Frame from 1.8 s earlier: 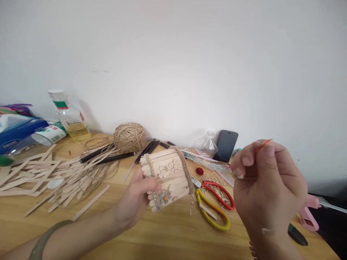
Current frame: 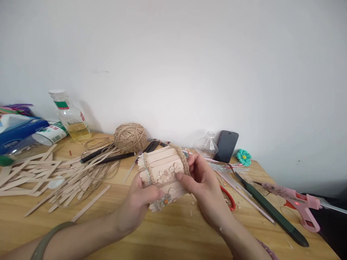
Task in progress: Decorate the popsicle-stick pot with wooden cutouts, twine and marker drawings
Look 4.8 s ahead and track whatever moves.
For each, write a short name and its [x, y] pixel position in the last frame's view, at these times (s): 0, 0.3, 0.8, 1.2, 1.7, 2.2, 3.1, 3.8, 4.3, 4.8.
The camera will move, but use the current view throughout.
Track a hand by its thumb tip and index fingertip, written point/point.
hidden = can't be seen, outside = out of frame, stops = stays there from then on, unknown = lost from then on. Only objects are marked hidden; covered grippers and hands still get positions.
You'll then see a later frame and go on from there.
popsicle-stick pot: [164, 176] [164, 176] [164, 176] [164, 175] [163, 177] [160, 172] [160, 176] [147, 176] [178, 184] [189, 187]
left hand: [168, 188]/[173, 155] [166, 189]/[172, 156] [167, 189]/[172, 157] [166, 188]/[171, 157] [165, 186]/[171, 160] [159, 169]/[156, 165] [161, 160]/[159, 174] [171, 141]/[170, 158] [159, 134]/[158, 136] [177, 216]/[173, 166]
right hand: [177, 173]/[189, 169] [178, 175]/[190, 169] [176, 175]/[190, 170] [175, 173]/[190, 170] [176, 176]/[189, 170] [180, 175]/[188, 169] [174, 171]/[186, 170] [166, 195]/[173, 150] [184, 208]/[196, 161] [191, 211]/[211, 164]

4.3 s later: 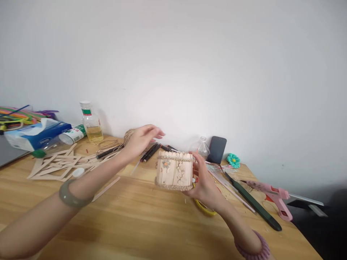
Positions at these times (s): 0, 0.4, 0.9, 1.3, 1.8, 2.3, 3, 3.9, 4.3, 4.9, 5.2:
popsicle-stick pot: [175, 170] [183, 172] [182, 169] [189, 167] [192, 167] [178, 176] [173, 166] [163, 145] [159, 144] [165, 156] [164, 155]
thin orange strip: hidden hidden hidden hidden hidden hidden [179, 178] [224, 172] [223, 188] [235, 204] [235, 204]
left hand: [163, 133]/[162, 135] [174, 186]/[172, 159] [167, 183]/[167, 185] [136, 151]/[136, 147] [145, 158]/[152, 151] [163, 172]/[175, 165] [165, 168]/[166, 163] [150, 153]/[153, 147] [146, 149]/[150, 143] [151, 156]/[156, 156] [148, 155]/[154, 154]
right hand: [179, 188]/[188, 153] [184, 191]/[199, 156] [182, 185]/[200, 156] [190, 180]/[204, 155] [192, 180]/[208, 156] [183, 193]/[192, 158] [179, 179]/[182, 183] [225, 171]/[224, 176] [225, 186]/[221, 188] [200, 190]/[199, 193] [188, 184]/[188, 186]

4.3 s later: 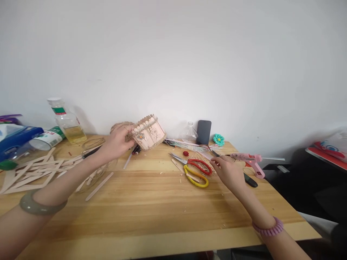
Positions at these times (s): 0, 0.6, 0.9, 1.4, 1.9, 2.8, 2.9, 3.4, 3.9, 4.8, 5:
popsicle-stick pot: [148, 132] [156, 145] [155, 144] [144, 125] [129, 114] [155, 144] stops
thin orange strip: [213, 163] [224, 175] stops
length of jute twine: [105, 161] [105, 161] [105, 161] [105, 161] [105, 161] [105, 161] [105, 161] [105, 161] [105, 161] [94, 138] [95, 124]
short popsicle stick piece: [177, 165] [177, 165] [176, 162] [165, 159] [117, 173] stops
small bunch of popsicle sticks: hidden hidden hidden hidden hidden hidden [114, 146] [90, 140] hidden hidden [86, 137]
left hand: [135, 140]/[139, 133] [142, 147]/[147, 146] [139, 146]/[146, 144] [126, 129]/[132, 125] [108, 118]/[115, 114] [140, 153]/[148, 147] [113, 152]/[116, 149] [70, 139]/[72, 142] unknown
right hand: [213, 162]/[211, 164] [193, 169]/[192, 172] [181, 166]/[182, 168] [165, 163]/[165, 167] [123, 170]/[118, 172] [148, 192]/[141, 193] [155, 181]/[149, 183] [150, 173]/[144, 177] [144, 173]/[141, 178] [146, 172]/[142, 178] [131, 155]/[127, 153]

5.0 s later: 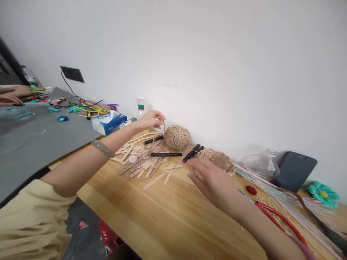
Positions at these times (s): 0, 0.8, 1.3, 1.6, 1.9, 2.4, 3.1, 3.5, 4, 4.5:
popsicle-stick pot: [217, 161] [217, 161] [217, 161] [217, 161] [217, 161] [217, 161] [217, 161] [217, 161] [215, 171] [214, 181]
length of jute twine: [164, 127] [147, 135] [152, 92] [184, 31] [228, 35] [243, 109] outside outside outside [237, 256]
left hand: [166, 121]/[166, 119] [154, 136]/[154, 132] [160, 86]/[162, 89] [184, 32]/[183, 27] [210, 42]/[210, 39] [165, 77]/[165, 76] [217, 236]/[222, 227] [217, 233]/[208, 232] [204, 179]/[211, 171] [213, 188]/[214, 183]
right hand: [190, 172]/[185, 165] [173, 138]/[170, 134] [168, 139]/[169, 133] [177, 118]/[179, 110] [201, 73]/[191, 83] [270, 161]/[262, 168] [221, 253]/outside [229, 229]/[227, 236] unknown

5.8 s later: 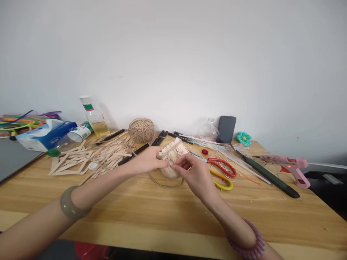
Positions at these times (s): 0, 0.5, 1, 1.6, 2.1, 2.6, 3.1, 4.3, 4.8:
popsicle-stick pot: [173, 157] [172, 156] [173, 143] [176, 140] [176, 139] [178, 140] [176, 139] [171, 134] [172, 136]
length of jute twine: [164, 186] [164, 185] [166, 187] [168, 182] [169, 180] [169, 180] [167, 182] [177, 166] [185, 161]
left hand: [169, 165]/[172, 162] [169, 163]/[173, 163] [170, 151]/[167, 152] [177, 150]/[175, 146] [177, 150]/[175, 145] [178, 151]/[177, 145] [174, 151]/[173, 148] [167, 143]/[167, 142] [166, 147]/[168, 143]
right hand: [173, 165]/[176, 167] [171, 166]/[175, 167] [181, 164]/[184, 166] [180, 154]/[179, 158] [180, 153]/[180, 158] [181, 154]/[180, 159] [177, 155]/[177, 158] [183, 154]/[185, 159] [188, 149]/[189, 153]

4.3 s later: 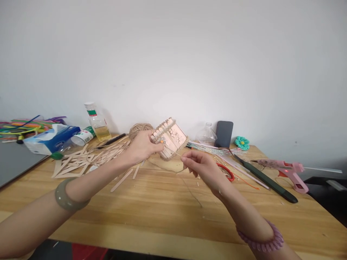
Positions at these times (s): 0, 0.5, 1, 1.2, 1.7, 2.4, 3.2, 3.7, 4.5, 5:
popsicle-stick pot: [169, 138] [170, 141] [170, 139] [171, 138] [170, 139] [175, 150] [184, 157] [190, 161] [194, 156] [191, 152]
length of jute twine: [174, 169] [181, 164] [179, 168] [178, 169] [177, 173] [176, 183] [182, 180] [186, 178] [191, 177] [192, 174]
pink hot glue gun: [288, 170] [288, 170] [288, 170] [288, 170] [288, 170] [288, 170] [289, 166] outside [223, 158] [238, 155]
left hand: [165, 147]/[164, 146] [163, 151]/[165, 147] [164, 151]/[164, 147] [163, 150]/[166, 144] [166, 152]/[164, 151] [170, 152]/[171, 153] unknown
right hand: [180, 157]/[181, 163] [184, 153]/[185, 157] [181, 156]/[183, 161] [180, 153]/[183, 160] [177, 155]/[179, 160] [303, 172]/[299, 173] [276, 169]/[292, 177] [320, 135]/[328, 135] [206, 160]/[204, 147] [218, 152]/[219, 141]

